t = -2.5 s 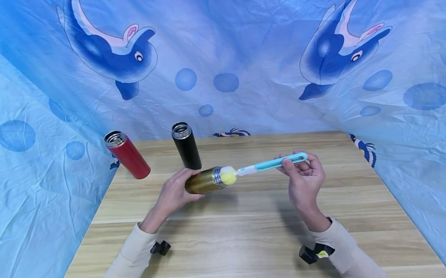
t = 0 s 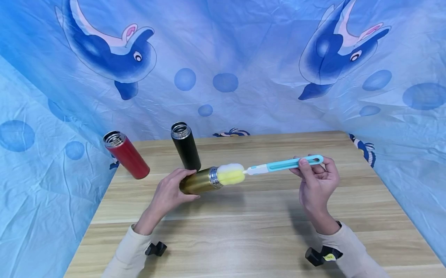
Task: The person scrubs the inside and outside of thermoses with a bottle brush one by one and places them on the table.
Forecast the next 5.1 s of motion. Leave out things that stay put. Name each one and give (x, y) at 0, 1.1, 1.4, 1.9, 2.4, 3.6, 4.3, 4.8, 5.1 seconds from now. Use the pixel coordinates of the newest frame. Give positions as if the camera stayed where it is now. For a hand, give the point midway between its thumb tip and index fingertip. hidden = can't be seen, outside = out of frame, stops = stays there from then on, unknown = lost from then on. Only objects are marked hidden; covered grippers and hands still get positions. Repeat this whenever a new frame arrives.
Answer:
yellow sponge bottle brush with blue handle: (267, 168) (284, 164) (280, 168) (271, 166) (270, 160) (276, 158) (278, 164) (280, 171) (280, 171)
right hand: (303, 159) (327, 153) (323, 153) (312, 153) (311, 149) (315, 153) (316, 158) stops

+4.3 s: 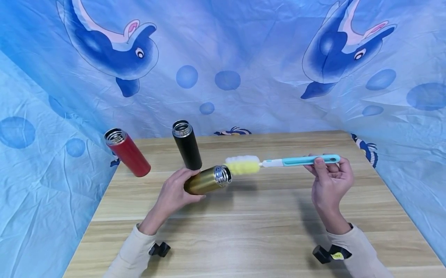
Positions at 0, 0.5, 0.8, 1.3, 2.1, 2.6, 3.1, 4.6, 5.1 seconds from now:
gold thermos: (206, 181) (205, 179) (205, 177) (203, 177) (211, 191) (215, 192) (223, 190) (227, 189) (225, 186)
yellow sponge bottle brush with blue handle: (280, 163) (282, 170) (282, 170) (281, 168) (297, 156) (292, 158) (285, 149) (278, 152) (275, 158)
left hand: (198, 186) (197, 184) (196, 183) (197, 184) (207, 191) (211, 186) (215, 181) (218, 181) (215, 178)
right hand: (319, 158) (319, 160) (320, 161) (324, 157) (341, 153) (339, 153) (331, 146) (319, 149) (315, 154)

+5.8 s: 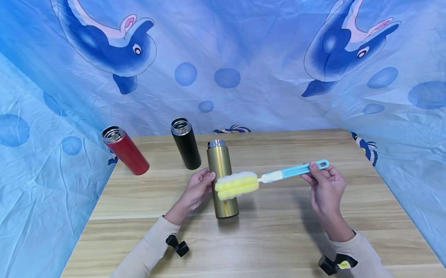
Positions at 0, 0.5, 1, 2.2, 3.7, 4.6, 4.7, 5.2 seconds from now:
gold thermos: (222, 178) (221, 178) (222, 179) (226, 189) (226, 192) (226, 192) (226, 192) (225, 188)
yellow sponge bottle brush with blue handle: (272, 177) (274, 192) (273, 184) (275, 163) (272, 155) (275, 156) (274, 157) (274, 163)
left hand: (213, 173) (212, 172) (212, 174) (218, 184) (223, 185) (219, 186) stops
right hand: (311, 164) (311, 173) (312, 169) (315, 154) (313, 151) (316, 151) (316, 151) (315, 156)

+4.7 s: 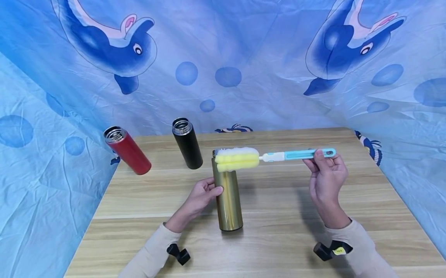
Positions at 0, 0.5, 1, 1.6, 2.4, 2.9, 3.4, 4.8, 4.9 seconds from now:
gold thermos: (227, 192) (226, 188) (225, 186) (223, 179) (223, 181) (221, 181) (223, 184) (225, 186) (225, 187)
yellow sponge bottle brush with blue handle: (276, 157) (275, 162) (275, 170) (274, 185) (273, 193) (273, 190) (276, 187) (278, 175) (278, 173)
left hand: (220, 186) (218, 183) (216, 181) (216, 176) (216, 176) (216, 178) (219, 182) stops
right hand: (318, 151) (317, 155) (316, 163) (314, 174) (312, 178) (313, 176) (316, 173) (318, 165) (318, 163)

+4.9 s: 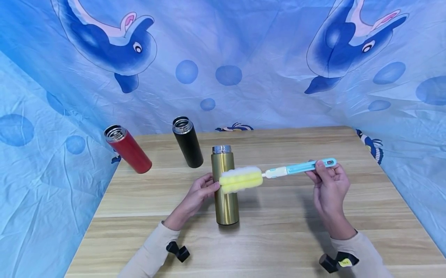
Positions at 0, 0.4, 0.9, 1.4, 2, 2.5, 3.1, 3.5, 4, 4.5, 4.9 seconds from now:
gold thermos: (225, 186) (226, 187) (226, 187) (226, 186) (226, 187) (226, 190) (225, 185) (224, 182) (223, 173) (222, 166) (223, 164)
yellow sponge bottle brush with blue handle: (278, 172) (276, 165) (276, 155) (276, 150) (272, 152) (272, 155) (273, 163) (272, 172) (274, 179) (278, 183) (279, 190)
left hand: (216, 182) (217, 183) (219, 184) (219, 183) (218, 182) (219, 184) (216, 182) (215, 178) (215, 171) (215, 165) (213, 160)
right hand: (319, 162) (318, 156) (317, 149) (318, 145) (313, 147) (313, 150) (312, 156) (312, 163) (315, 170) (319, 174) (321, 178)

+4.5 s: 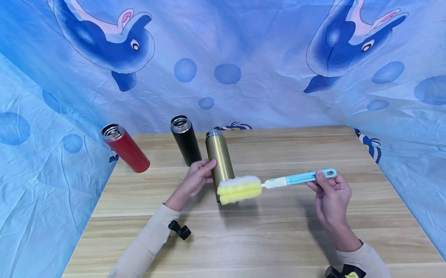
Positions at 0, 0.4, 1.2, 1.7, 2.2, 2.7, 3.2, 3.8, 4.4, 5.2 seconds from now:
gold thermos: (221, 165) (221, 163) (222, 161) (222, 160) (223, 167) (204, 173) (173, 168) (156, 150) (155, 144) (156, 145)
yellow sponge bottle brush with blue handle: (277, 182) (278, 189) (280, 191) (281, 191) (301, 185) (312, 173) (323, 158) (321, 153) (324, 152) (326, 157)
left hand: (214, 164) (212, 160) (213, 158) (213, 157) (215, 164) (195, 170) (164, 167) (147, 150) (146, 143) (148, 147)
right hand: (318, 173) (320, 178) (320, 182) (320, 181) (341, 174) (350, 155) (357, 137) (356, 133) (358, 132) (360, 136)

